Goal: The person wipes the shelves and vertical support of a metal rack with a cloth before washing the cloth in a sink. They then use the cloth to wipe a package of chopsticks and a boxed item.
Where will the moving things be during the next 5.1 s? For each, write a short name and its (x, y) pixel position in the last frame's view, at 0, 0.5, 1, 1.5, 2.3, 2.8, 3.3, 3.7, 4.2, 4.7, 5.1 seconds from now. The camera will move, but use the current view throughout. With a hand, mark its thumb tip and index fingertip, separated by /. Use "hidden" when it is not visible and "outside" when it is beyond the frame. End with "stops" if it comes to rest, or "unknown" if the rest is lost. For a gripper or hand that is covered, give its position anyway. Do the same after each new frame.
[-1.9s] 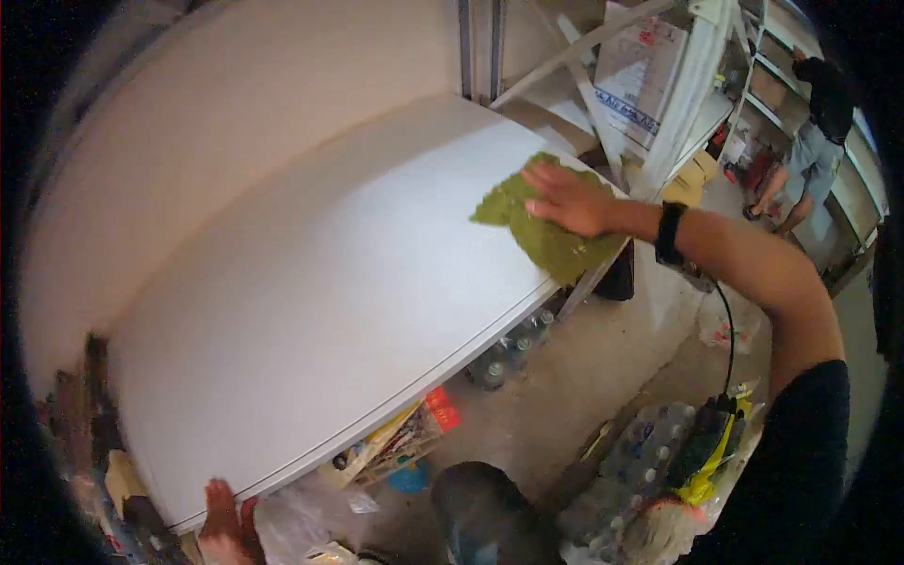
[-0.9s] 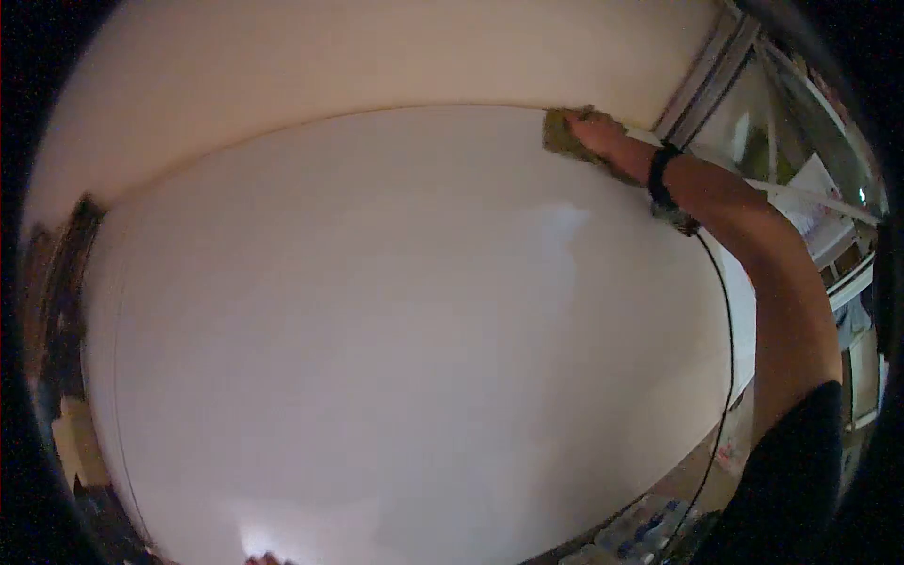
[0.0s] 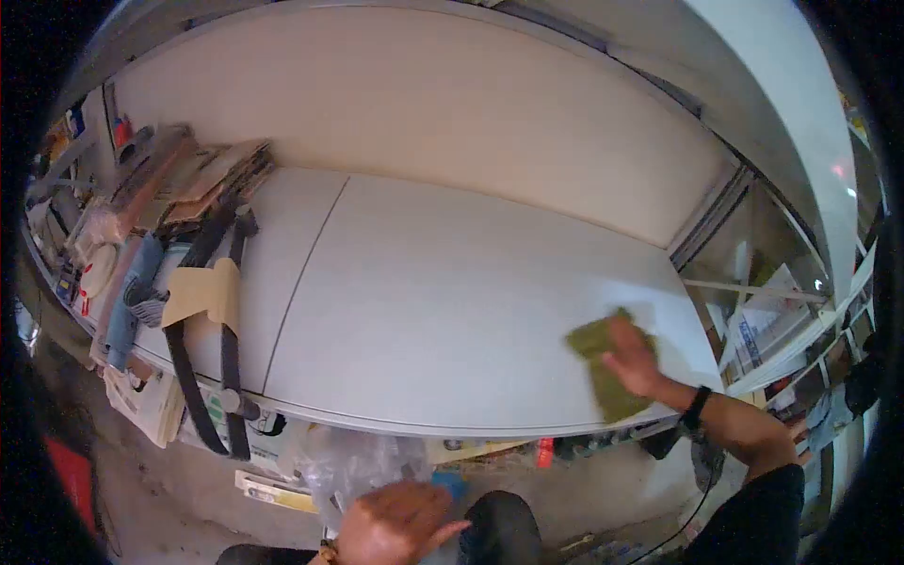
green cloth: (614, 364) (515, 251) (547, 378) (664, 334) (619, 399) (622, 297) (381, 348) (627, 388) (559, 269) (341, 300) (536, 406)
left hand: (458, 528)/(447, 497) outside/(468, 563) outside outside outside outside outside outside outside outside/(461, 551) outside
right hand: (604, 357)/(610, 323) (502, 243)/(513, 247) (538, 389)/(541, 337) (655, 329)/(658, 325) (609, 418)/(614, 375) (618, 289)/(620, 284) (354, 355)/(357, 308) (620, 398)/(622, 360) (547, 256)/(554, 255) (308, 309)/(322, 269) (526, 445)/(518, 391)

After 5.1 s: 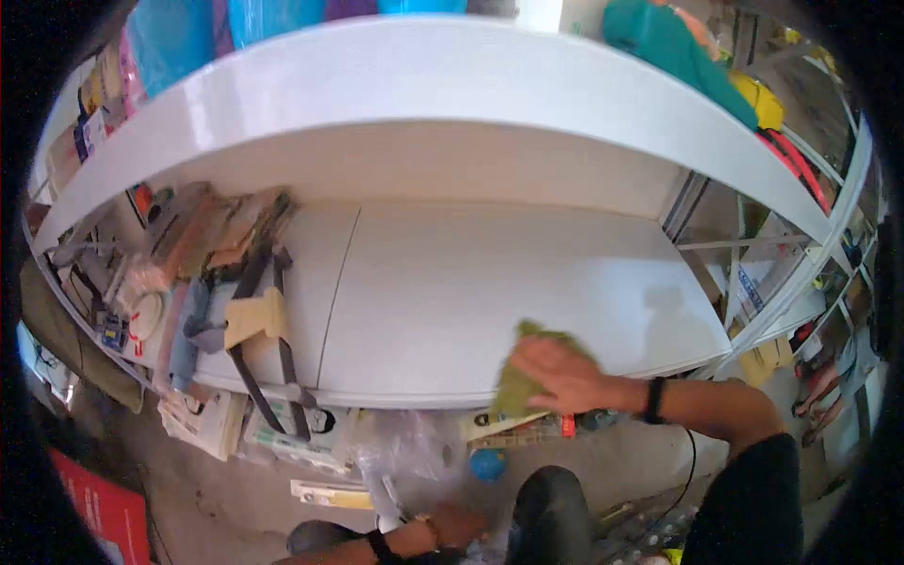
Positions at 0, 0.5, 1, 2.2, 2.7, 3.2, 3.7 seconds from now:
green cloth: (534, 367) (579, 281) (360, 336) (432, 380) (528, 373) (538, 377) (669, 324)
left hand: (479, 539)/(474, 532) (487, 556)/(470, 546) (494, 539)/(477, 533) (494, 548)/(474, 538) (468, 552)/(456, 539) (465, 541)/(450, 531) (454, 542)/(448, 524)
right hand: (531, 401)/(518, 356) (566, 277)/(574, 263) (336, 347)/(337, 313) (426, 408)/(413, 369) (510, 405)/(491, 363) (520, 407)/(521, 364) (645, 318)/(651, 314)

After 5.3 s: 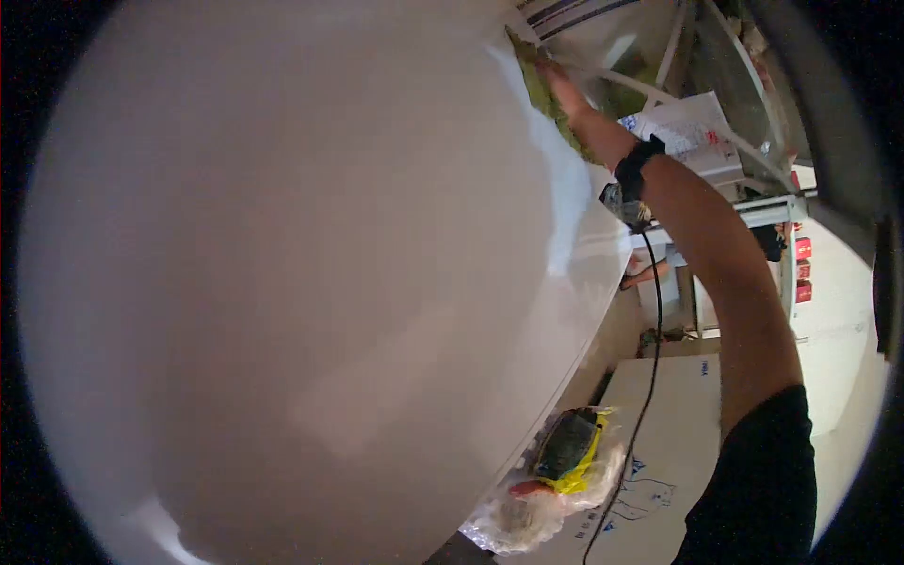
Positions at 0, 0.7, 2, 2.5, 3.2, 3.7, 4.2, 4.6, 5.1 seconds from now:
green cloth: (545, 93) (492, 5) (542, 123) hidden outside outside outside outside (484, 344)
right hand: (526, 76)/(524, 72) outside/(486, 3) (531, 79)/(500, 76) unknown

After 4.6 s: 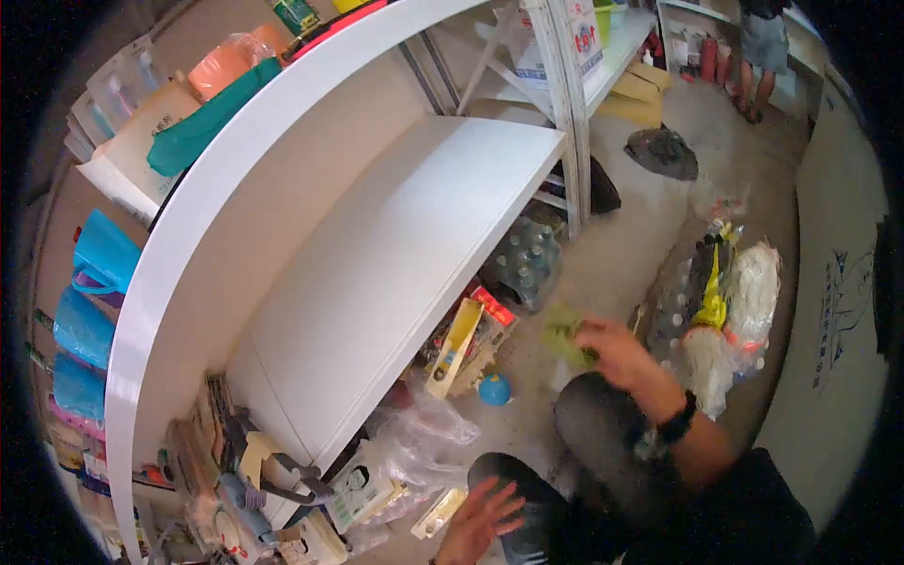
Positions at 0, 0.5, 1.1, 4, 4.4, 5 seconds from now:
green cloth: (568, 336) (511, 236) stops
plastic bag of white gloves with orange cuffs: (754, 294) (754, 294) (754, 294) hidden (748, 307) (760, 325)
left hand: (486, 509)/(495, 483) (478, 518)/(488, 506) (487, 510)/(499, 508) unknown
right hand: (573, 342)/(564, 328) (530, 304)/(529, 283) (525, 369)/(509, 354) unknown

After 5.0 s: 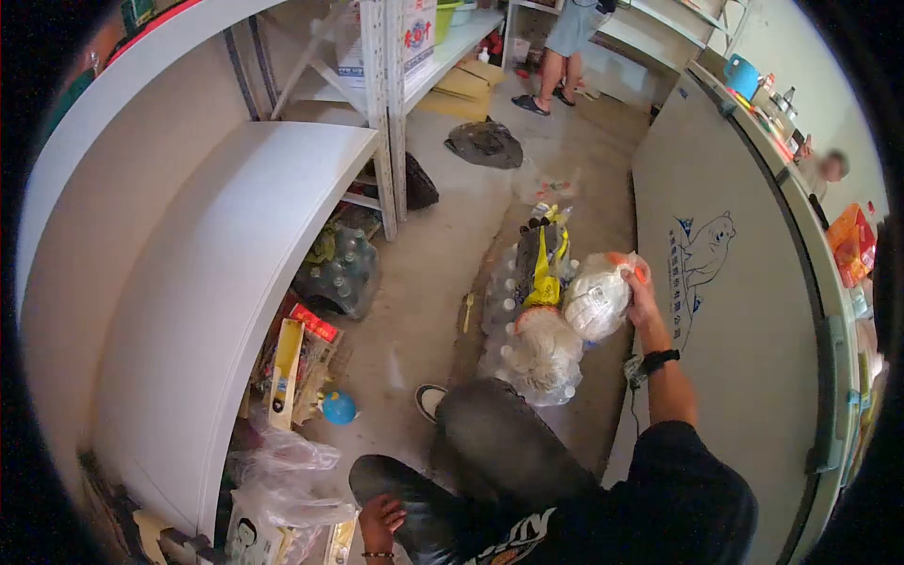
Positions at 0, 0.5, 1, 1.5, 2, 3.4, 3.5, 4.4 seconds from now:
plastic bag of white gloves with orange cuffs: (602, 297) (607, 295) (614, 282) (525, 152) hidden (228, 148) (207, 151) (207, 151)
left hand: (375, 502)/(386, 499) (373, 503)/(382, 499) (377, 506)/(383, 500) (375, 506)/(377, 495) (316, 502)/(322, 493) (214, 432)/(182, 423) (221, 433)/(181, 434) (216, 434)/(179, 432)
right hand: (625, 273)/(630, 257) (635, 273)/(629, 256) (649, 265)/(646, 232) (575, 78)/(533, 54) unknown

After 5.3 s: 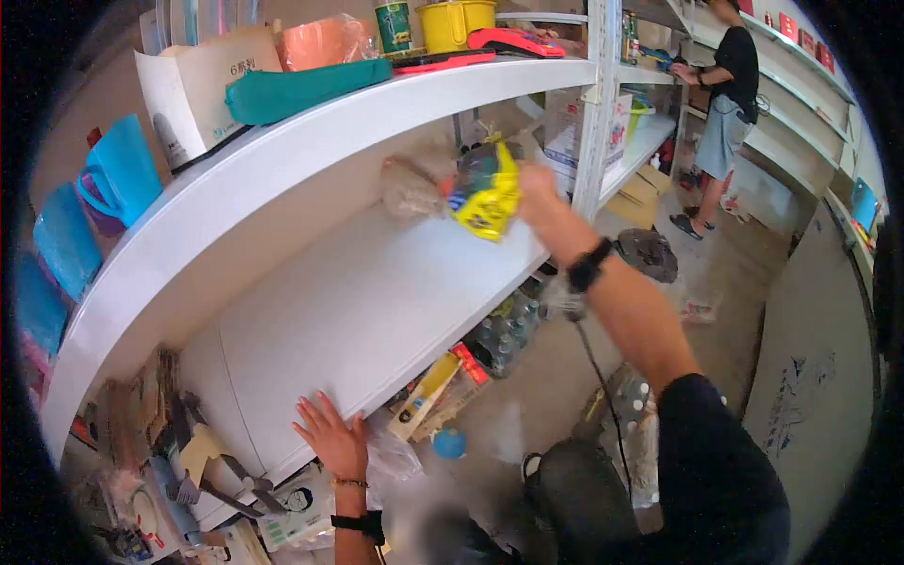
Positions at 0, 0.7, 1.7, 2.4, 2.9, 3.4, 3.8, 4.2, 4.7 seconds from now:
yellow and black plastic package: (484, 191) (421, 222) stops
bundle of off-white work gloves: (652, 450) (652, 450) (614, 253) (493, 192) stops
package of chopsticks: (699, 405) (699, 405) (699, 405) (699, 405) (683, 400) (681, 416) outside outside outside
left hand: (356, 415)/(316, 394) (349, 409)/(320, 389) (355, 415)/(316, 394) (351, 415)/(319, 395) (345, 421)/(320, 400) (425, 549)/(391, 534) outside/(449, 560) outside outside
right hand: (511, 159)/(503, 160) (679, 457)/(699, 444) (632, 259)/(624, 247) (668, 306)/(672, 293) (684, 441)/(688, 398) (697, 420)/(691, 411) (528, 553)/(485, 536) outside/(453, 564) outside/(469, 559)

